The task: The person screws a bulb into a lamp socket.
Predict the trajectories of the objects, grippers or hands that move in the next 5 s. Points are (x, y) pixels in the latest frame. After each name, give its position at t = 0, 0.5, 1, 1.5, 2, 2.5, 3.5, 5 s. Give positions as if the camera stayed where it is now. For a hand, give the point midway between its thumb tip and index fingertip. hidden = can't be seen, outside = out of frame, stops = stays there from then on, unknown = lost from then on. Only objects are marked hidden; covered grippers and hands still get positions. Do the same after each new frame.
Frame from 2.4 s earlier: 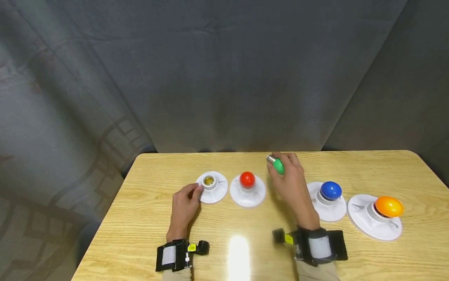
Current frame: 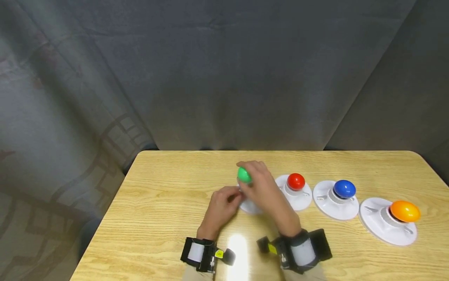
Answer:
green light bulb: (245, 176) (243, 181) (239, 184) (247, 180) (250, 183) (249, 183) (251, 184) (251, 186)
right hand: (240, 174) (240, 180) (236, 184) (244, 181) (247, 185) (247, 184) (250, 186) (249, 188)

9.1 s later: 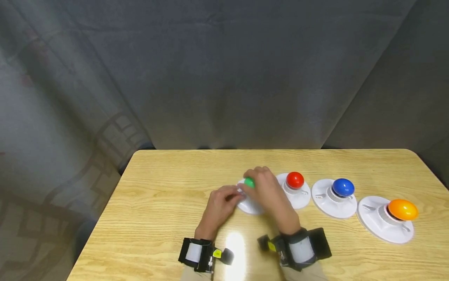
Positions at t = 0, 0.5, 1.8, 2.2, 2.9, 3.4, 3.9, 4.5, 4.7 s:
right hand: (245, 184) (247, 184) (250, 181) (250, 183) (253, 184) (256, 181) (248, 190) (250, 186) (252, 185)

